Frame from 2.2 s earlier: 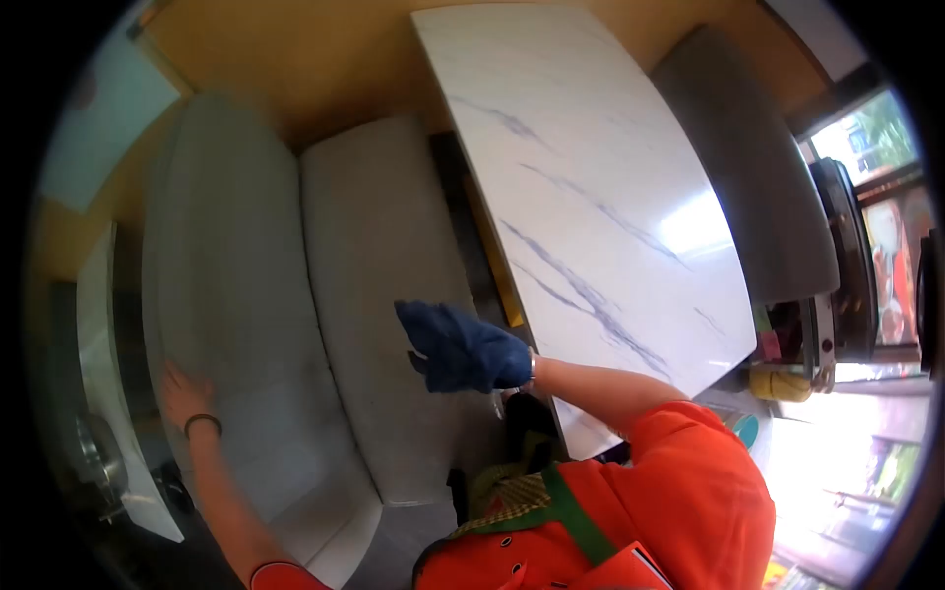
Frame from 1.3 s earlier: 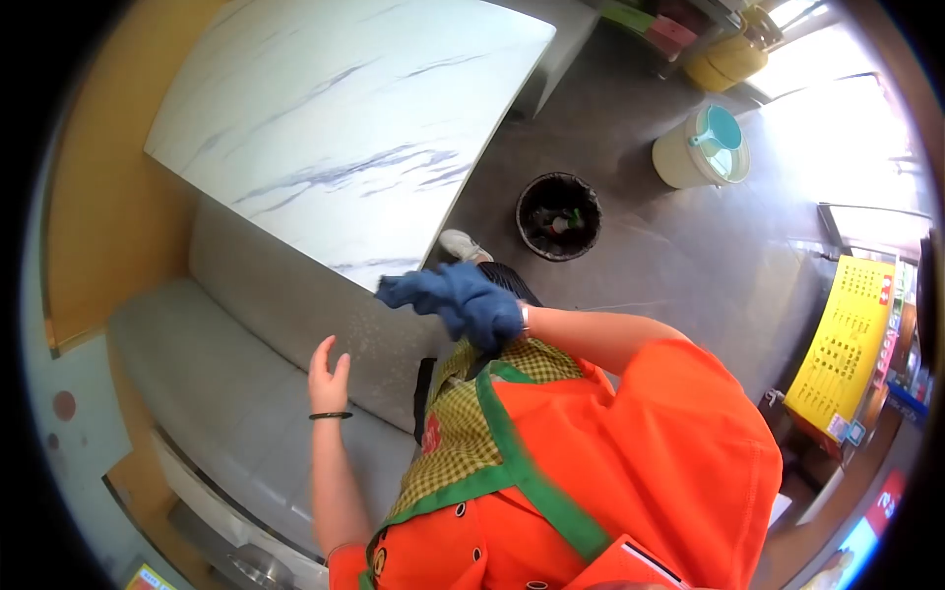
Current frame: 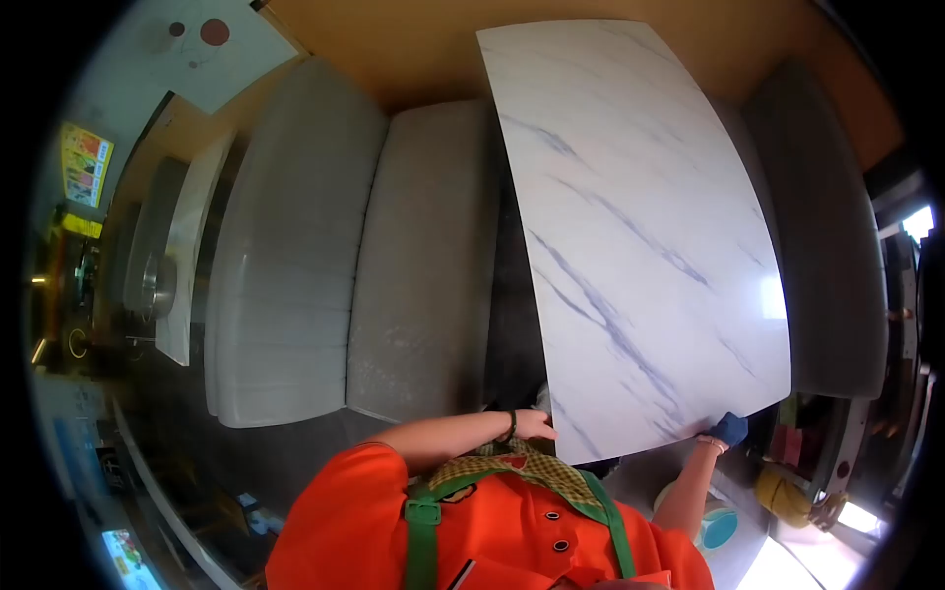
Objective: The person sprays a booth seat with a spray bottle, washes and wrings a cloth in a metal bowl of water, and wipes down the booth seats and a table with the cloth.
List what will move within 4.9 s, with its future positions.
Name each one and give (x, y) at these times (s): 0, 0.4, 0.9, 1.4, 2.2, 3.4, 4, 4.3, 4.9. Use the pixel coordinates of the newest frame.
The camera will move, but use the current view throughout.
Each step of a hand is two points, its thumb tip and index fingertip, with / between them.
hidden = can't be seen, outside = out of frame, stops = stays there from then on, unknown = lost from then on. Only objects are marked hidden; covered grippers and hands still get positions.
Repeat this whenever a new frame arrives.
blue cleaning cloth: (728, 429) (627, 310) (453, 113) (430, 146) (419, 123) (495, 108) (520, 171) (504, 243) (477, 102)
white marble-top table: (642, 243) (642, 107) stops
left hand: (555, 436)/(560, 426) (384, 354)/(381, 338) (296, 226)/(282, 214) (316, 125)/(307, 98) (314, 131)/(298, 110) (318, 126)/(303, 103) stops
right hand: (730, 412)/(725, 417) (624, 286)/(614, 258) (435, 117)/(440, 103) (426, 157)/(420, 152) (425, 123)/(426, 117) (497, 98)/(502, 100) (526, 162)/(526, 175) (504, 243)/(510, 246) (477, 108)/(478, 108)

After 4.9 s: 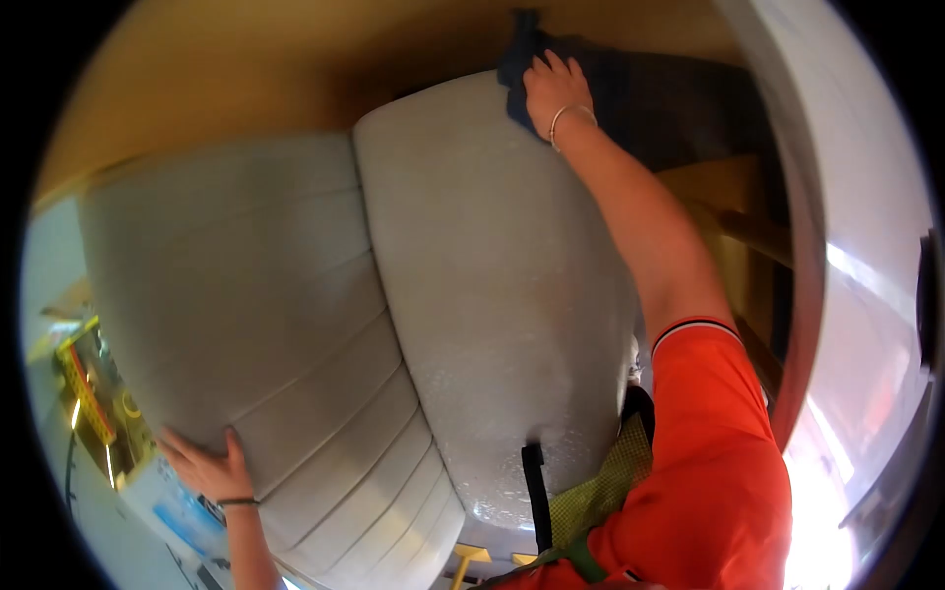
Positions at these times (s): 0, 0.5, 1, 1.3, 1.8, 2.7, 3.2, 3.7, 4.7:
blue cleaning cloth: (521, 74) (456, 391) (489, 129) (527, 291) (551, 466) (611, 451) (595, 430) (552, 499) (470, 470)
left hand: (219, 428)/(162, 427) (221, 426)/(163, 424) (220, 427)/(163, 427) (213, 436)/(165, 427) (328, 565)/(288, 562) (322, 557)/(281, 554) (345, 569)/(312, 576) (347, 574)/(318, 581) (367, 589)/outside
right hand: (530, 95)/(527, 87) (471, 436)/(453, 427) (523, 149)/(502, 136) (528, 349)/(511, 342) (558, 463)/(549, 457) (606, 478)/(611, 458) (579, 449)/(583, 436) (553, 521)/(544, 515) (464, 493)/(460, 491)

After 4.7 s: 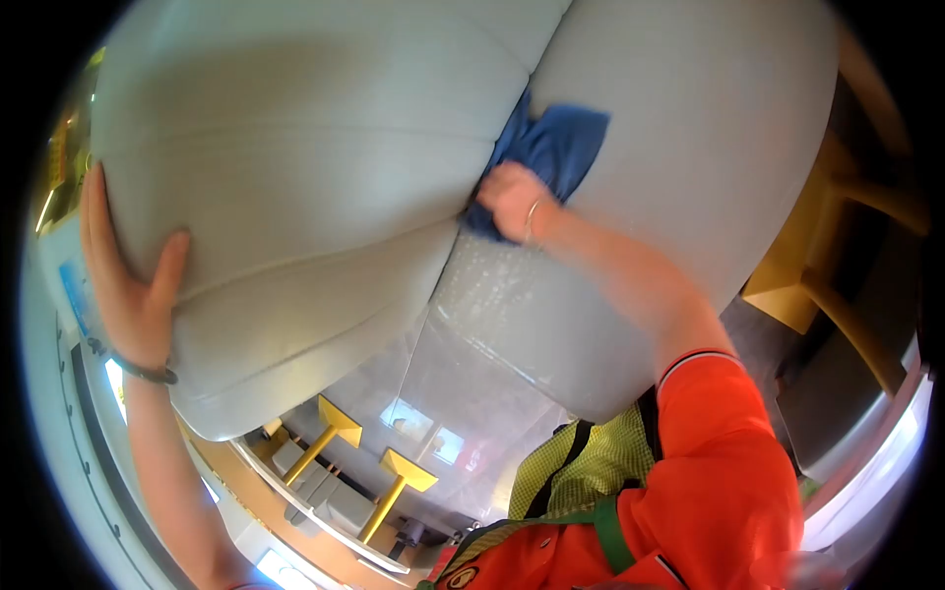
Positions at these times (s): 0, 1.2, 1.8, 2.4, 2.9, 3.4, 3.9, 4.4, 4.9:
blue cleaning cloth: (543, 159) (534, 331) (751, 157) (717, 280) (818, 21) (822, 47) (824, 77) (664, 317) (757, 167)
left hand: (161, 228)/(100, 168) (165, 217)/(106, 168) (167, 212)/(107, 161) (183, 205)/(125, 143) (218, 29)/(131, 46) unknown
right hand: (493, 208)/(488, 202) (557, 386)/(539, 372) (758, 218)/(749, 174) (704, 284)/(742, 266) (820, 22)/(820, 23) unknown

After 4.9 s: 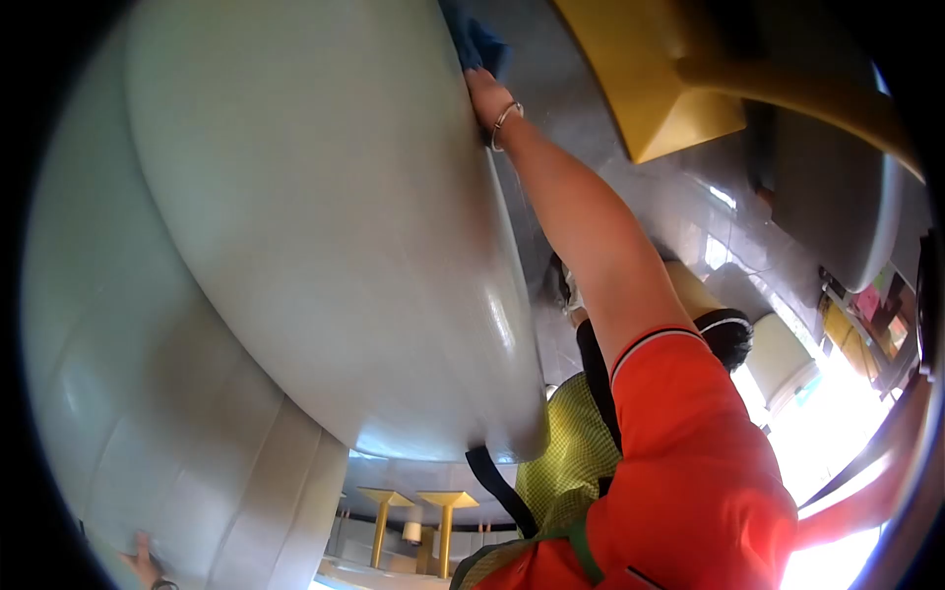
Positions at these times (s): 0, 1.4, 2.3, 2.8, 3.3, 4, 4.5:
blue cleaning cloth: (477, 41) (502, 408) (457, 439) (311, 411) (473, 374) (506, 397) (388, 437)
left hand: (131, 532)/(117, 531) (226, 585)/(198, 589) (531, 560)/(517, 551) (597, 520)/(587, 510) (598, 520)/(593, 508) (596, 522)/(593, 510) (597, 527)/(589, 517)
right hand: (465, 102)/(463, 95) (496, 452)/(478, 442) (487, 466)/(482, 448) (349, 401)/(343, 393) (457, 380)/(455, 365) (502, 415)/(505, 396) (435, 459)/(432, 441)

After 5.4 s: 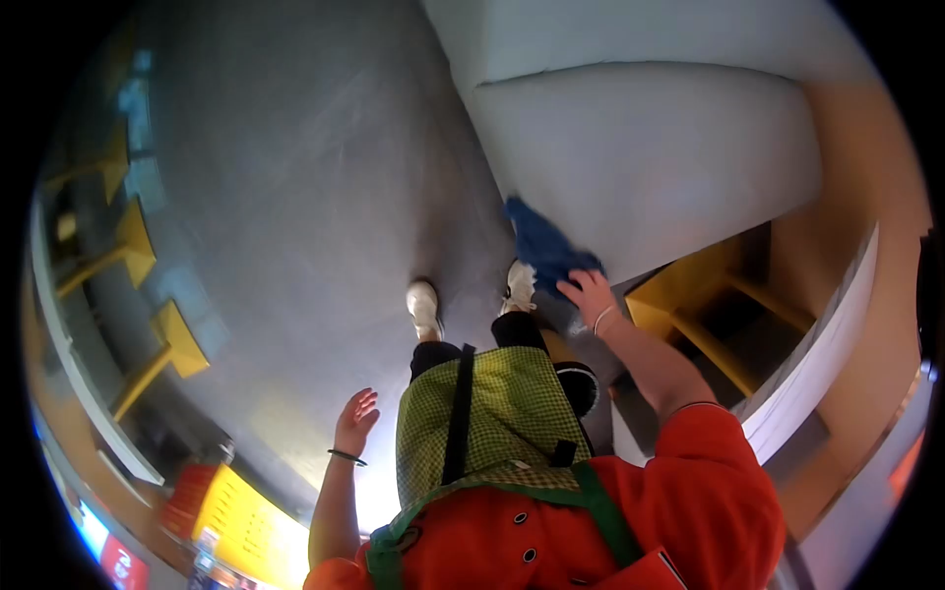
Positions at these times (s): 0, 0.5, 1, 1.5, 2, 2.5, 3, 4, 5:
blue cleaning cloth: (548, 248) (582, 412) (624, 511) outside hidden hidden hidden hidden hidden
left hand: (376, 415)/(368, 391) (387, 386)/(386, 350) (449, 457)/(462, 406) unknown
right hand: (580, 299)/(560, 283) (601, 403)/(585, 399) (627, 517)/(637, 498) outside unknown

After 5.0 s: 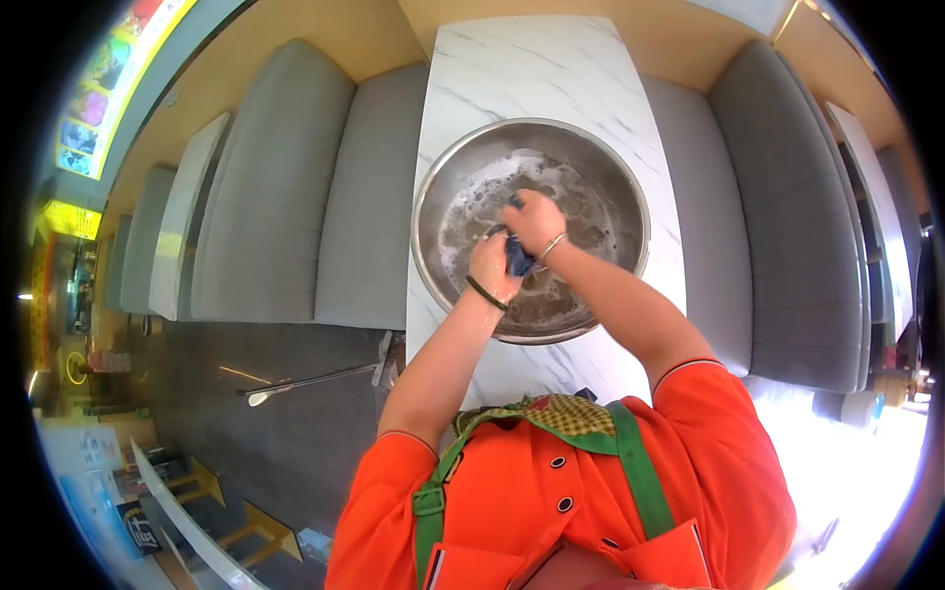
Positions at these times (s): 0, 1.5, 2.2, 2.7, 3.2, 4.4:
blue cleaning cloth: (517, 248) (518, 236) (537, 219) (530, 231) (523, 213) (531, 248)
left hand: (507, 228)/(511, 222) (522, 266)/(512, 223) (515, 221)/(521, 190) (502, 242)/(530, 204) (518, 215)/(521, 188) (511, 220)/(510, 212)
right hand: (508, 209)/(518, 208) (545, 271)/(541, 256) (551, 220)/(533, 223) (522, 242)/(506, 226) (529, 223)/(526, 215) (510, 245)/(508, 233)

